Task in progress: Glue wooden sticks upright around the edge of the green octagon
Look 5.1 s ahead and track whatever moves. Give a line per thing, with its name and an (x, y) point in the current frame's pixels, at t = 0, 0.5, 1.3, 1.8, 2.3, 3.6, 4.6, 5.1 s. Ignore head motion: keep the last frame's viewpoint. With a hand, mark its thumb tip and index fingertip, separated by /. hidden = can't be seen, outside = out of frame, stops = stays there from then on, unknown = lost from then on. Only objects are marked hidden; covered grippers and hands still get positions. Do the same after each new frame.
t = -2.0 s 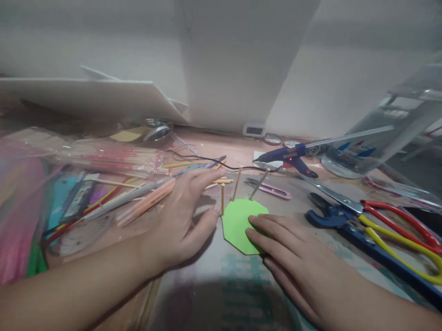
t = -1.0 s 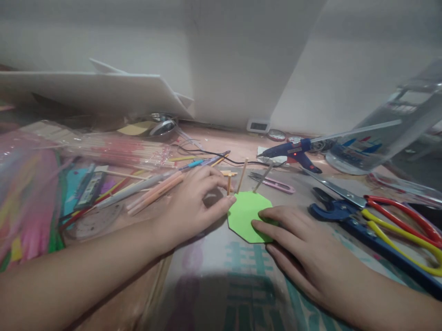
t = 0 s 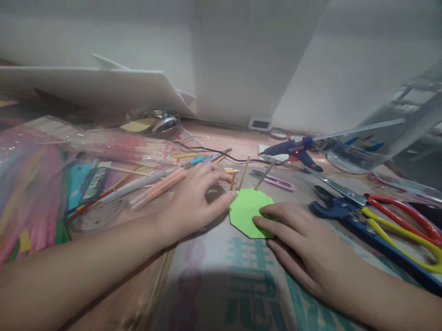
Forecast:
left hand: (233, 192)/(232, 188) (231, 190)/(231, 193) (232, 191)/(230, 194) (244, 242)/(242, 234) unknown
right hand: (272, 238)/(254, 225) (272, 239)/(253, 226) (272, 239)/(253, 226) (272, 239)/(258, 221) (274, 241)/(264, 229) (274, 237)/(261, 226) (274, 237)/(262, 228) (276, 236)/(263, 230)

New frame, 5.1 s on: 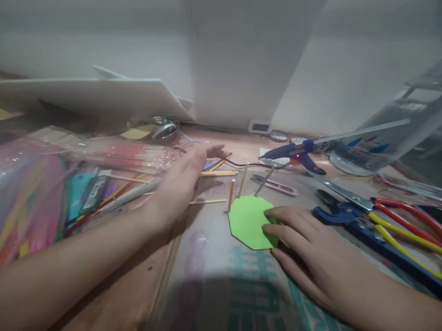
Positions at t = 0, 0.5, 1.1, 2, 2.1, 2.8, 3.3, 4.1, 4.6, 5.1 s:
left hand: (213, 156)/(226, 146) (250, 165)/(252, 165) (245, 161)/(250, 160) (248, 165)/(250, 162) (248, 165)/(249, 163) (249, 165)/(251, 159) (247, 163)/(251, 162) (246, 162)/(250, 163) (236, 195)/(236, 187) (218, 179)/(219, 178)

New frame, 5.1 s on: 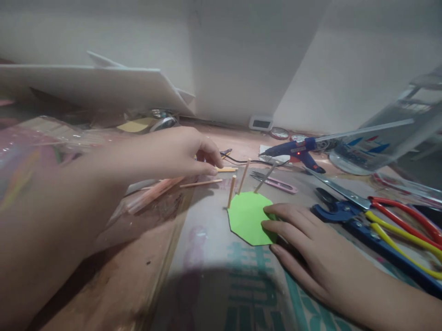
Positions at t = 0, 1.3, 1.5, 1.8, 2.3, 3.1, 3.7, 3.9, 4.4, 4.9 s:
left hand: (218, 175)/(219, 174) (240, 185)/(232, 189) (240, 184)/(235, 186) (238, 184)/(236, 181) (237, 183)/(232, 183) (240, 184)/(238, 181) (239, 185)/(238, 185) (238, 184)/(235, 186) (239, 183)/(241, 181) (213, 185)/(223, 177)

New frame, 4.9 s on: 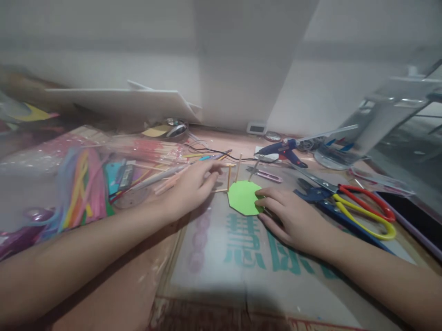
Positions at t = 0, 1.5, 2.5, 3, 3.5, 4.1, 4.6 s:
left hand: (216, 173)/(224, 168) (229, 215)/(234, 211) stops
right hand: (260, 214)/(255, 210) (231, 182)/(229, 177) (247, 170)/(239, 152) (262, 153)/(255, 149) (257, 154)/(257, 153) (246, 177)/(228, 162) (247, 172)/(234, 162)

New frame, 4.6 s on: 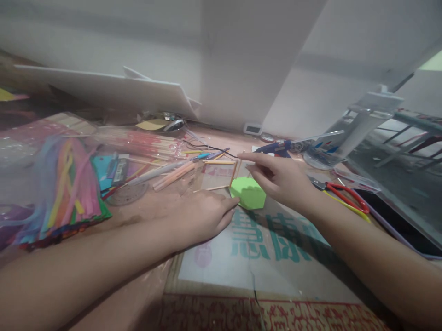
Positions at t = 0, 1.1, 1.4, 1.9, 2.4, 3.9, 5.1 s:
left hand: (233, 211)/(238, 205) (214, 179)/(227, 176) (228, 184)/(234, 185) (231, 184)/(232, 187) stops
right hand: (252, 168)/(239, 159) (262, 216)/(247, 205) (262, 217)/(245, 204) (264, 222)/(246, 208) (264, 223)/(246, 208) (264, 212)/(247, 204) (263, 210)/(248, 204)

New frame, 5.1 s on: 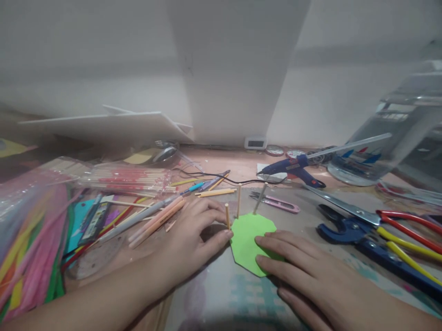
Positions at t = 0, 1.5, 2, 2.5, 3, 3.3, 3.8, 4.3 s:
left hand: (229, 231)/(230, 230) (228, 228)/(231, 228) (228, 228)/(229, 230) (229, 229)/(232, 231) (222, 226)/(227, 203) (217, 227)/(230, 199) (223, 226)/(230, 213) (209, 226)/(222, 221)
right hand: (281, 283)/(257, 267) (287, 280)/(256, 265) (287, 282)/(257, 266) (286, 282)/(256, 266) (286, 285)/(257, 267) (286, 281)/(256, 266) (284, 285)/(257, 268) (282, 275)/(267, 263)

